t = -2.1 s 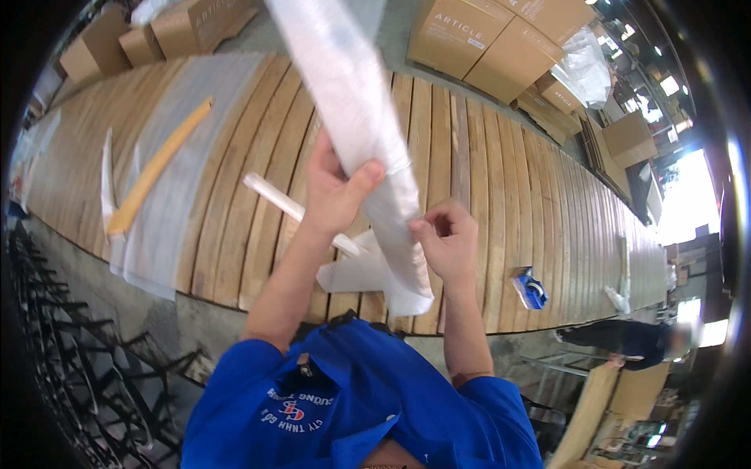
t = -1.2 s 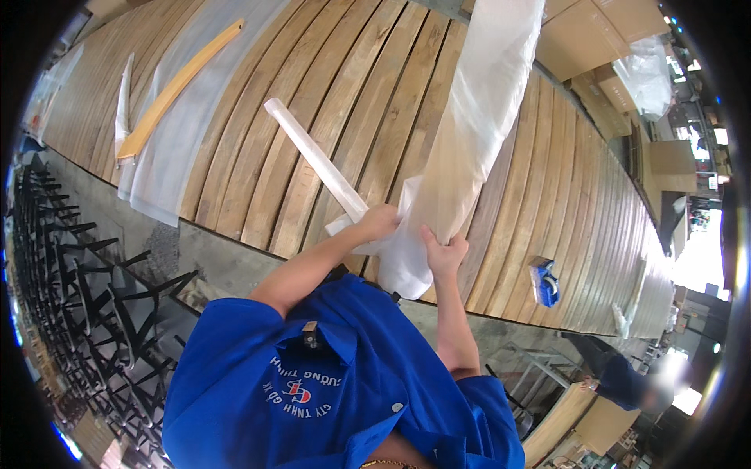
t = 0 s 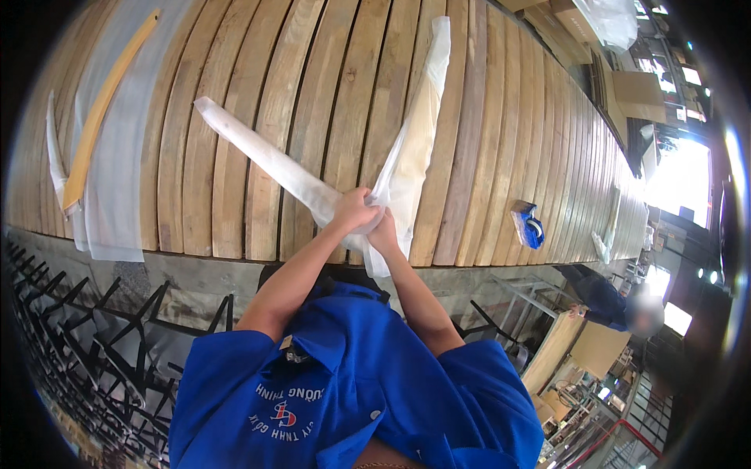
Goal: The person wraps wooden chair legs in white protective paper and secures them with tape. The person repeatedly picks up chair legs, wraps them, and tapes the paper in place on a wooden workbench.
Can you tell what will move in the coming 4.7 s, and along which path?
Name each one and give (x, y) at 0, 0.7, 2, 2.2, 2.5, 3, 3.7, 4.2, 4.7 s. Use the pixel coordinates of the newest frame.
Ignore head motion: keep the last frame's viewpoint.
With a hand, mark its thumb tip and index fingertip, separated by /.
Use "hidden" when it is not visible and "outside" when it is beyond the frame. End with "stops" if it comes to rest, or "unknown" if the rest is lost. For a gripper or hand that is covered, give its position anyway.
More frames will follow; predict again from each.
V-shaped wooden chair leg wrapped in white paper: (401, 188) (402, 203) (413, 191) (405, 200) (414, 186) (403, 198) stops
blue tape dispenser: (528, 226) (528, 226) (528, 226) (528, 226) (528, 226) (528, 226) (528, 217) (515, 228) (385, 267)
left hand: (375, 211)/(368, 197) (361, 215)/(361, 205) (369, 231)/(370, 217) (368, 233)/(369, 217) (374, 233)/(375, 216) (366, 237)/(371, 220) (302, 277)/(297, 263) (329, 330)/(326, 327) (290, 333)/(287, 327)
right hand: (364, 220)/(368, 208) (461, 239)/(459, 238) (505, 206)/(503, 206) (469, 194)/(463, 197) (374, 204)/(381, 211) (392, 221)/(403, 240) (520, 234)/(538, 222) (512, 244)/(525, 230) (399, 282)/(415, 254)

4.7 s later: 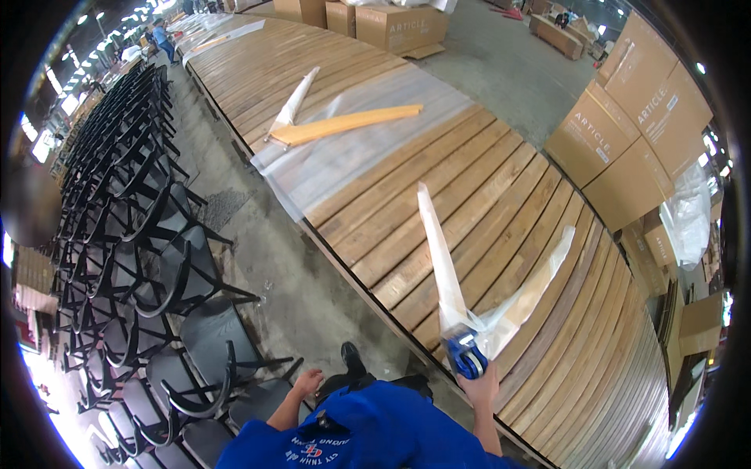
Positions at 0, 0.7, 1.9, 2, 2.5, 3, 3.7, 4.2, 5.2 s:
V-shaped wooden chair leg: (315, 130) (315, 130) (308, 136) (305, 134) (339, 119) (356, 122) stops
white protective wrapping sheet: (358, 147) (358, 147) (358, 147) (358, 147) (358, 147) (358, 147) (340, 161) (362, 134) (372, 109)
blue tape dispenser: (465, 353) (401, 250) stops
left hand: (322, 375)/(320, 371) (286, 329)/(290, 326) (299, 122)/(288, 119) (295, 122)/(284, 121) (315, 120)/(305, 123) (277, 152)/(275, 143) (267, 166)/(265, 160) (332, 102)/(331, 104) (347, 129)/(358, 128)
right hand: (462, 376)/(487, 361) (401, 274)/(425, 257) (328, 135)/(344, 147) (327, 134)/(342, 143) (352, 105)/(373, 108) (348, 163)/(368, 174) (316, 204)/(323, 216) (385, 138)/(385, 141) (325, 129)/(329, 123)

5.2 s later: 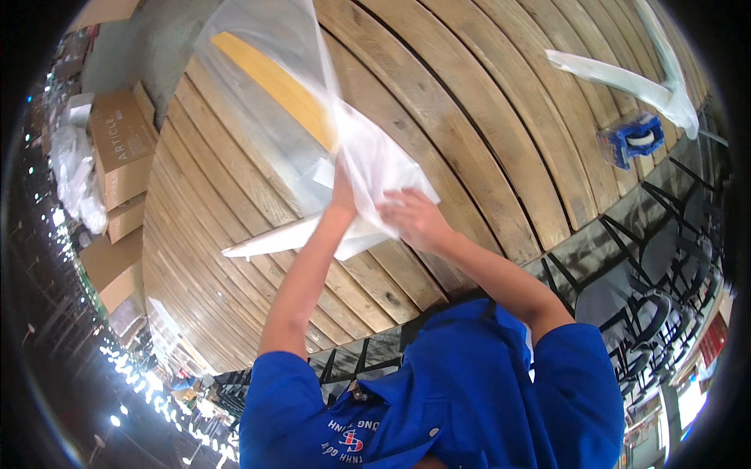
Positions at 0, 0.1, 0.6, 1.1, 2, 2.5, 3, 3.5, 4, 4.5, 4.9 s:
V-shaped wooden chair leg: (352, 152) (352, 152) (352, 152) (352, 152) (334, 125) (240, 221) (238, 336) (242, 393) (236, 440) (234, 452) (249, 451)
white protective wrapping sheet: (329, 123) (330, 129) (315, 135) (344, 98) (305, 92) (248, 43) (177, 132) (93, 161) (149, 273) (187, 278) (203, 329)
left hand: (377, 174)/(371, 151) (363, 219)/(359, 195) (364, 118)/(333, 105) (373, 113)/(342, 98) (344, 137)/(320, 123) (256, 255)/(239, 199) (264, 337)/(248, 295) (246, 361)/(225, 335) (227, 404)/(214, 389) (201, 404)/(190, 390) (222, 418)/(217, 409)
right hand: (398, 225)/(386, 219) (406, 236)/(395, 230) (406, 224)/(395, 213) (212, 75)/(223, 43) (285, 97)/(293, 61) (228, 241)/(231, 198) (47, 274)/(55, 261) unknown

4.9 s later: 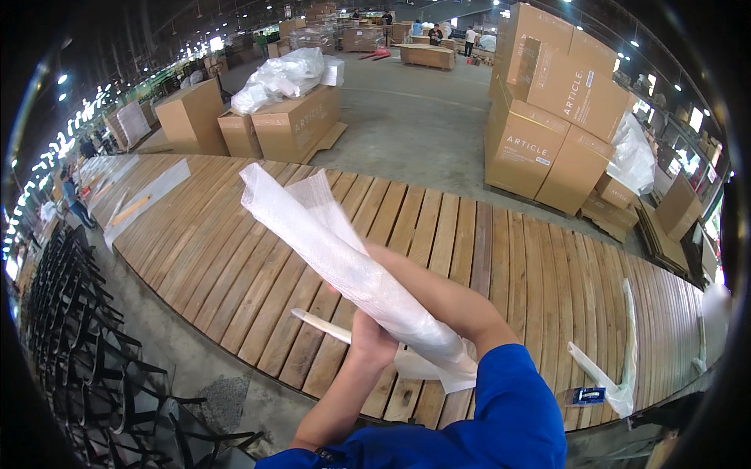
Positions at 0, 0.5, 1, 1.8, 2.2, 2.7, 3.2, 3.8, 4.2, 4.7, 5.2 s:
V-shaped wooden chair leg: (411, 322) (390, 363) (431, 422) (450, 356) (447, 357) (451, 358) (435, 353) (414, 324) (443, 313) (428, 331) (461, 336)
white protective wrapping sheet: (346, 258) (356, 282) (355, 309) (397, 337) (395, 338) (387, 341) (378, 286) (401, 251) (393, 237) (351, 257) (457, 272)
left hand: (369, 288)/(387, 282) (349, 333)/(375, 300) (364, 306)/(332, 269) (286, 280)/(282, 248) (294, 278)/(288, 244) (292, 296)/(285, 266) (358, 292)/(362, 268) (398, 264)/(399, 239) (416, 301)/(426, 284) (435, 360)/(437, 352) (429, 367)/(426, 363)
right hand: (322, 250)/(307, 251) (433, 273)/(433, 282) (358, 353)/(365, 352) (581, 402)/(575, 410) (581, 399)/(574, 401) (561, 400)/(554, 407) (449, 324)/(446, 334) (424, 289)/(455, 309) (452, 350)/(475, 328) (454, 357)/(464, 345) (464, 334)/(465, 332)

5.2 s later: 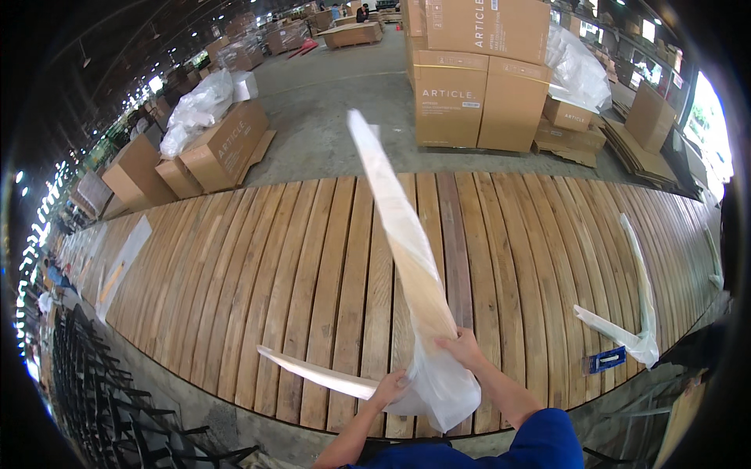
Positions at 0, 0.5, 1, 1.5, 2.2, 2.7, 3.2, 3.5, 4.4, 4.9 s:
V-shaped wooden chair leg: (437, 340) (415, 367) (409, 375) (415, 377) (406, 370) (406, 372) (406, 370) (404, 374) (414, 378) (405, 377)
white protective wrapping sheet: (413, 270) (417, 332) (410, 342) (419, 346) (410, 339) (408, 340) (410, 337) (411, 345) (408, 346) (408, 331)
left hand: (411, 379)/(409, 375) (382, 384)/(377, 381) (386, 389)/(380, 388) (394, 405)/(389, 400) (372, 400)/(369, 397) (372, 413)/(374, 397) (374, 415)/(374, 399) (381, 417)/(379, 401) (394, 425)/(393, 406) (330, 366)/(305, 374)
right hand: (436, 340)/(440, 335) (420, 346)/(431, 354) (394, 409)/(394, 398) (431, 402)/(430, 393) (597, 358)/(593, 362) (601, 357)/(598, 360) (575, 367)/(573, 372) (525, 373)/(521, 375) (402, 401)/(422, 405) (410, 351)/(443, 347)

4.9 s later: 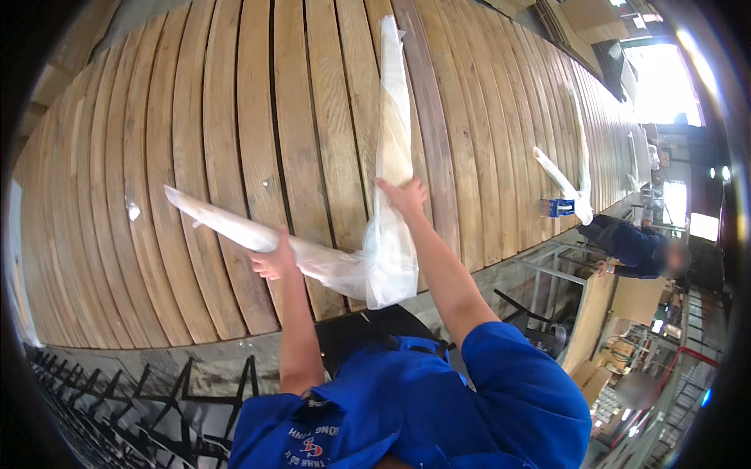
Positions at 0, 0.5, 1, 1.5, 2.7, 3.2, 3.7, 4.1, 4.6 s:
V-shaped wooden chair leg: (392, 225) (426, 265) (558, 317) (597, 291) (582, 180) (598, 190) (598, 190) hidden hidden
white protective wrapping sheet: (394, 164) (456, 215) (599, 294) (628, 266) (590, 162) (602, 171) (602, 171) hidden hidden
blue tape dispenser: (559, 208) (559, 208) (559, 208) (559, 208) (559, 208) (551, 205) (496, 229) (378, 271) (211, 335)
left hand: (280, 232)/(249, 256) (346, 269)/(294, 268) (537, 343)/(526, 329) (557, 295)/(553, 269) (557, 176)/(540, 172) (468, 334)/(461, 334) (432, 350)/(421, 347) (361, 389)/(356, 385) (263, 408)/(261, 402)
right hand: (380, 188)/(415, 180) (425, 209)/(434, 202) (546, 258)/(546, 247) (598, 257)/(601, 254) (580, 157)/(589, 154) (556, 213)/(556, 198) (502, 241)/(504, 215) (393, 283)/(390, 250) (228, 346)/(218, 316)

